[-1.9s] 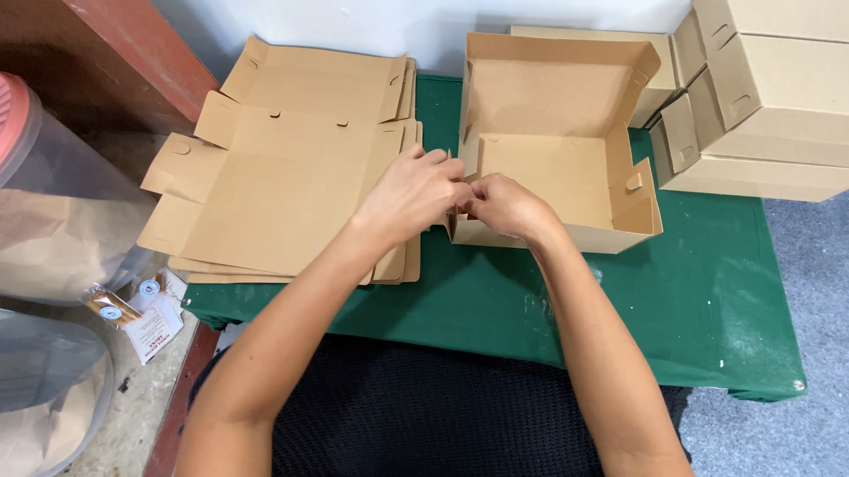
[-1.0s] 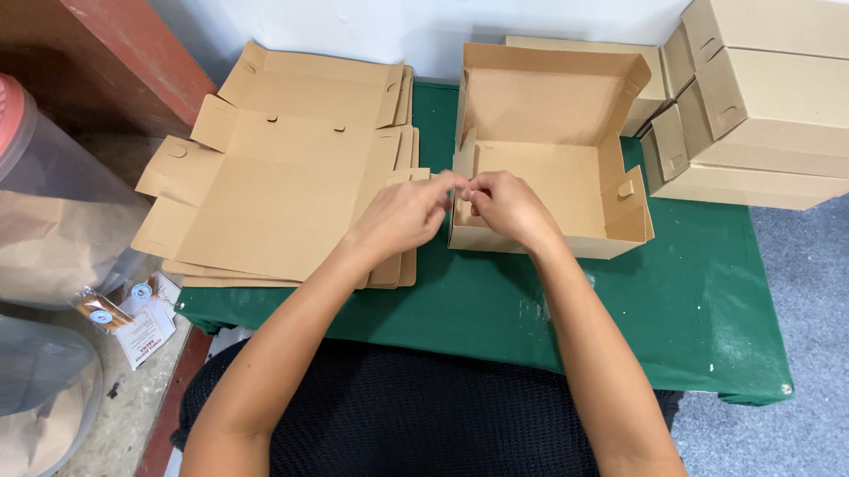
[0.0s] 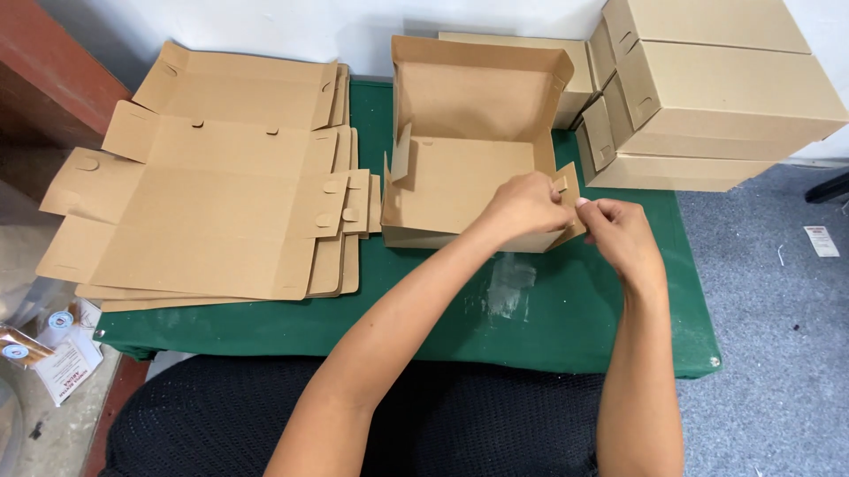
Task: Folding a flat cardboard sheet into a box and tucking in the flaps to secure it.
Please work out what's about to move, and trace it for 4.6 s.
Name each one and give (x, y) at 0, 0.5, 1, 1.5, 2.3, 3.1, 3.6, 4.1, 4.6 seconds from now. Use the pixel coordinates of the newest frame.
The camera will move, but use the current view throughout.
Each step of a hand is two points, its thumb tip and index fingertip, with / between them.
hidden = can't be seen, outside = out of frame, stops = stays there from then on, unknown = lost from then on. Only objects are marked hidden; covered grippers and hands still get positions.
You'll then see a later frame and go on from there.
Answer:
left hand: (567, 216)/(557, 220) (562, 214)/(554, 216) (562, 216)/(556, 214) (567, 219)/(559, 219) (557, 215)/(567, 201) (534, 224)/(546, 225) (510, 179)/(518, 184) (378, 157)/(368, 156) (367, 173)/(376, 166)
right hand: (583, 213)/(579, 229) (581, 210)/(569, 223) (567, 215)/(567, 226) (564, 216)/(564, 223) (561, 213)/(561, 220) (575, 202)/(563, 214) (559, 199)/(570, 196) (421, 130)/(411, 131) (414, 152)/(416, 139)

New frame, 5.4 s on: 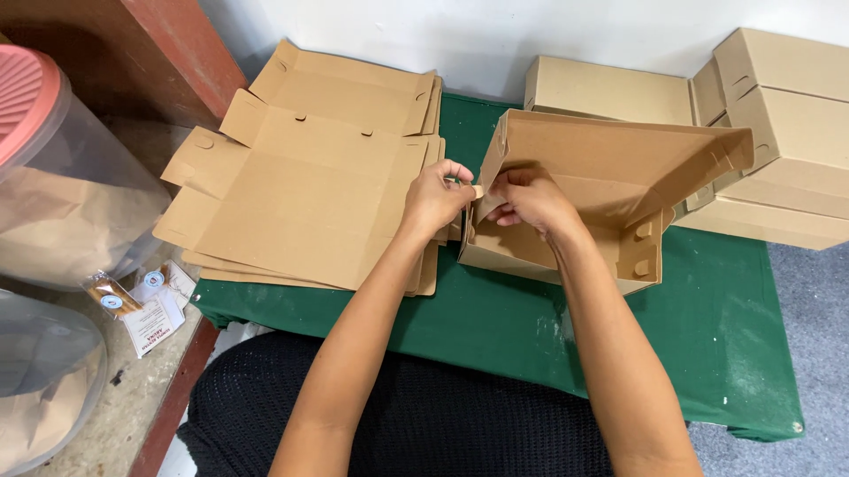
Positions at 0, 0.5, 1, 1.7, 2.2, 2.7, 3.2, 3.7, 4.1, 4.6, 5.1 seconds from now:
left hand: (473, 195)/(470, 183) (475, 197)/(469, 186) (477, 196)/(470, 184) (477, 192)/(475, 186) (477, 191)/(467, 187) (475, 194)/(464, 192) (479, 202)/(465, 179) (564, 231)/(554, 217) (665, 209)/(667, 218) (643, 196)/(640, 197) (605, 176)/(617, 172)
right hand: (489, 192)/(486, 193) (491, 190)/(487, 192) (492, 190)/(486, 197) (493, 203)/(487, 203) (491, 201)/(484, 201) (470, 227)/(484, 234) (587, 208)/(590, 210) (655, 236)/(650, 245) (654, 243)/(646, 244) (656, 245)/(654, 250) (661, 244)/(659, 250)

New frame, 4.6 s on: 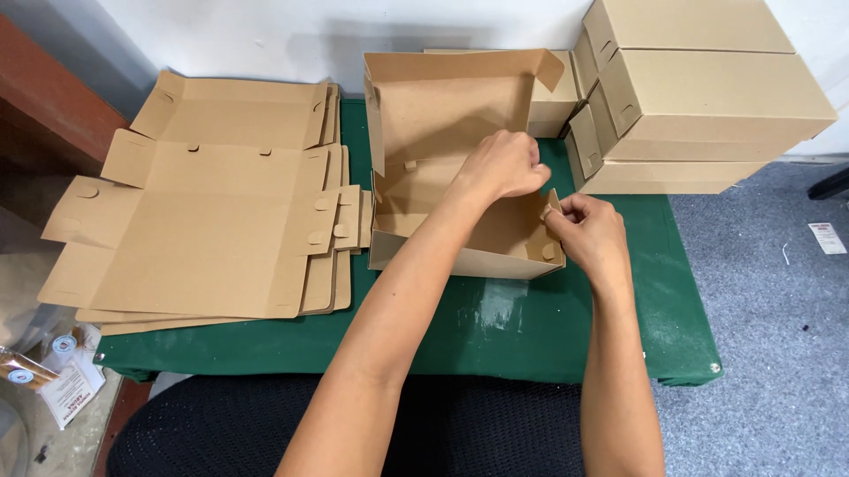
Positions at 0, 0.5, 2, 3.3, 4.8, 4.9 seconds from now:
brown cardboard box with hinged lid: (464, 179) (463, 175) (460, 182) (462, 186) (448, 190) (448, 192)
left hand: (536, 172)/(535, 174) (502, 158)/(513, 152) (525, 211)/(531, 191) (526, 202)/(521, 208) (369, 172)/(353, 126) (355, 164)/(349, 131)
right hand: (552, 218)/(553, 224) (556, 218)/(556, 224) (548, 197)/(543, 202) (538, 197)/(546, 188) (364, 109)/(366, 114) (367, 121)/(365, 126)

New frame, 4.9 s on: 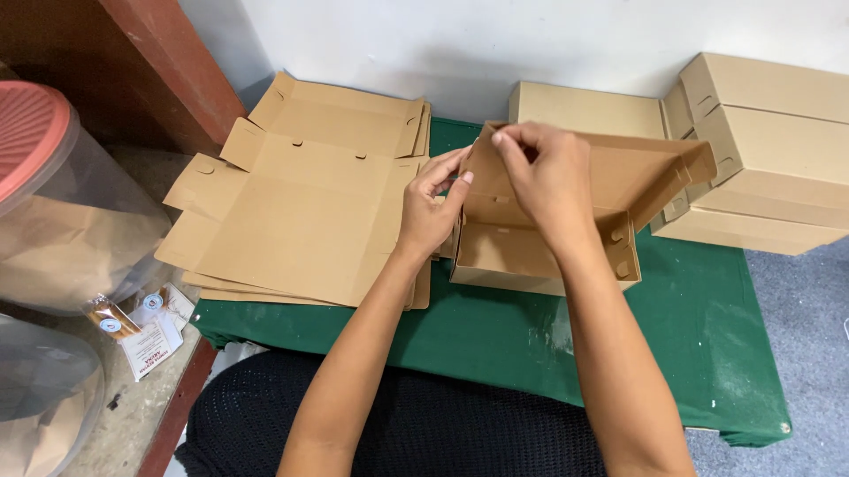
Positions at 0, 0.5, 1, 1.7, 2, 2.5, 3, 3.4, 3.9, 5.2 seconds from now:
left hand: (470, 174)/(471, 145) (462, 170)/(467, 157) (462, 172)/(471, 162) (471, 179)/(470, 167) (467, 182)/(472, 169) (477, 187)/(477, 181) (479, 189)/(478, 185) (479, 190)/(476, 187) (484, 192)/(479, 194) (483, 197)/(487, 192)
right hand: (497, 138)/(492, 141) (476, 177)/(476, 172) (479, 179)/(478, 180) (486, 182)/(477, 182) (479, 182)/(475, 188) (490, 181)/(482, 190) (487, 192)/(480, 192) (502, 190)/(496, 184) (500, 194)/(492, 188) (499, 198)/(492, 203)

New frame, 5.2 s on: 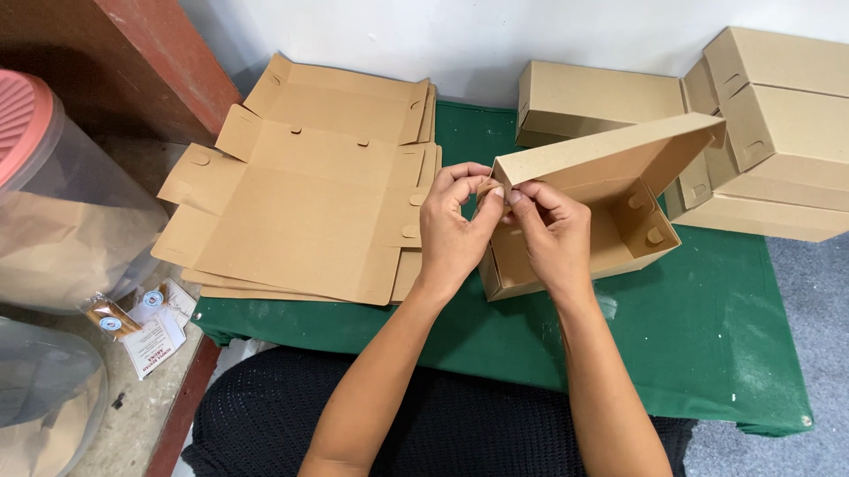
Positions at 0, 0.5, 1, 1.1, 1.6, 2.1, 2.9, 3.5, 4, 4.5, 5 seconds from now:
left hand: (495, 192)/(499, 186) (493, 194)/(498, 180) (496, 201)/(473, 182) (495, 201)/(489, 198) (487, 192)/(488, 198) (482, 179)/(512, 142) (536, 153)/(565, 104) (746, 188)/(733, 191) (705, 191)/(717, 187) (682, 192)/(694, 187) (678, 200)/(706, 192)
right hand: (512, 192)/(504, 198) (503, 193)/(506, 197) (508, 194)/(509, 197) (508, 194)/(504, 194) (508, 182)/(507, 190) (599, 207)/(597, 201) (695, 204)/(693, 210) (712, 210)/(706, 208) (707, 198)/(714, 190) (695, 192)/(696, 192) (699, 193)/(700, 197)

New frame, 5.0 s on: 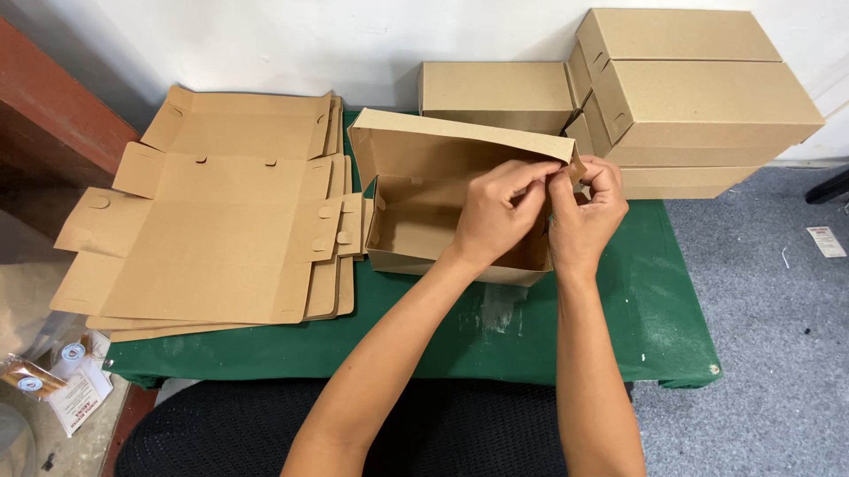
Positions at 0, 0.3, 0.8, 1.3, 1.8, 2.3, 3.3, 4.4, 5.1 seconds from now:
brown cardboard box with hinged lid: (462, 195) (459, 193) (459, 197) (465, 203) (465, 211) (468, 203) (464, 229) (464, 211) (463, 205)
left hand: (539, 178)/(557, 167) (545, 172)/(551, 156) (548, 163)/(547, 170) (460, 224)/(466, 207) (377, 214)/(350, 159) (368, 200)/(369, 172) (348, 243)/(381, 190) (422, 236)/(421, 213) (437, 230)/(420, 197)
right hand: (561, 169)/(563, 172) (558, 174)/(555, 166) (548, 194)/(562, 147) (553, 188)/(555, 152) (541, 206)/(542, 191) (550, 190)/(550, 203) (557, 226)/(543, 191) (526, 215)/(524, 201) (494, 239)/(509, 205)

